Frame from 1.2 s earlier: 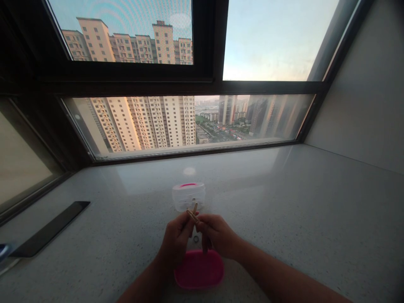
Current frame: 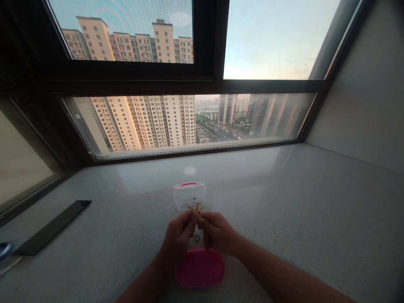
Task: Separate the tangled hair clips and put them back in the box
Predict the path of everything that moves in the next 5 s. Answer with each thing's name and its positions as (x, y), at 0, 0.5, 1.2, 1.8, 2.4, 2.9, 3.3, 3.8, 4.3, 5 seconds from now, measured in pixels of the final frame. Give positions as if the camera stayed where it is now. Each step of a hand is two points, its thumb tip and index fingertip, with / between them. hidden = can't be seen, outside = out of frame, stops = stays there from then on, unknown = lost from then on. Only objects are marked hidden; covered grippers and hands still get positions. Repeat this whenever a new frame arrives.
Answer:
left hand: (199, 219)/(202, 221) (198, 219)/(202, 219) (197, 220)/(196, 229) (196, 220)/(195, 229) (197, 219)/(195, 231) (195, 218)/(196, 228) (194, 218)/(196, 229) (197, 220)/(197, 230) (195, 218)/(195, 230) (199, 222)/(199, 234)
right hand: (199, 219)/(197, 228) (199, 218)/(196, 228) (200, 219)/(198, 228) (199, 219)/(200, 231) (200, 222)/(202, 233) stops

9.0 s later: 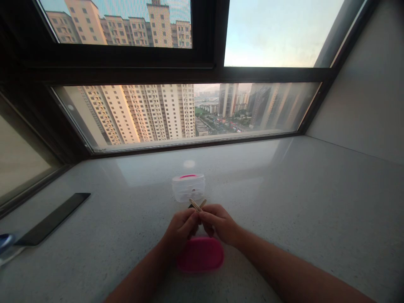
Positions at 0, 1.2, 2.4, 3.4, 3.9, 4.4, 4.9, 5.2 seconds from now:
gold hair clip: (201, 205) (202, 206) (201, 205) (202, 204) (193, 197) (197, 204) stops
left hand: (199, 213)/(199, 227) (199, 212)/(200, 226) (197, 212)/(197, 225) (198, 211)/(198, 223) (190, 204)/(189, 218) (200, 212)/(200, 225) stops

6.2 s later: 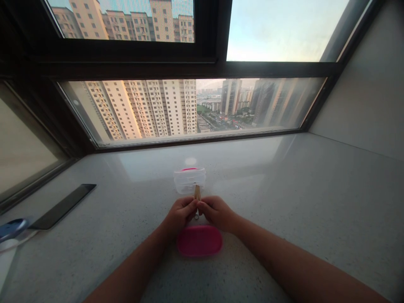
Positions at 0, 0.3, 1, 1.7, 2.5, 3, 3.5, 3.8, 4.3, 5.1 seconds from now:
right hand: (197, 202)/(200, 215) (197, 203)/(200, 216) (199, 203)/(198, 216) (203, 199)/(201, 205) (204, 196)/(200, 179) (202, 197)/(198, 180) (201, 198)/(196, 182) (201, 197)/(197, 181) (201, 197)/(199, 180) (201, 198)/(196, 183)

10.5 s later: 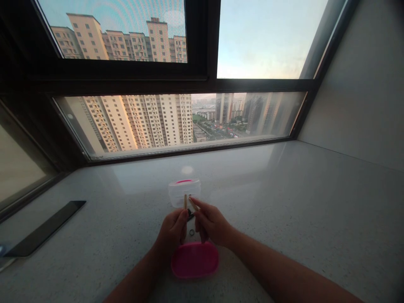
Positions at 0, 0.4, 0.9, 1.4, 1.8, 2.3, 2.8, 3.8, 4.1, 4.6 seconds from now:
right hand: (195, 212)/(189, 198) (195, 214)/(188, 199) (195, 212)/(188, 200) (194, 212)/(186, 201) (194, 211)/(188, 215) (193, 216)/(196, 228) (194, 215)/(197, 228) (195, 217)/(196, 228) (193, 215)/(201, 228) (195, 213)/(202, 228)

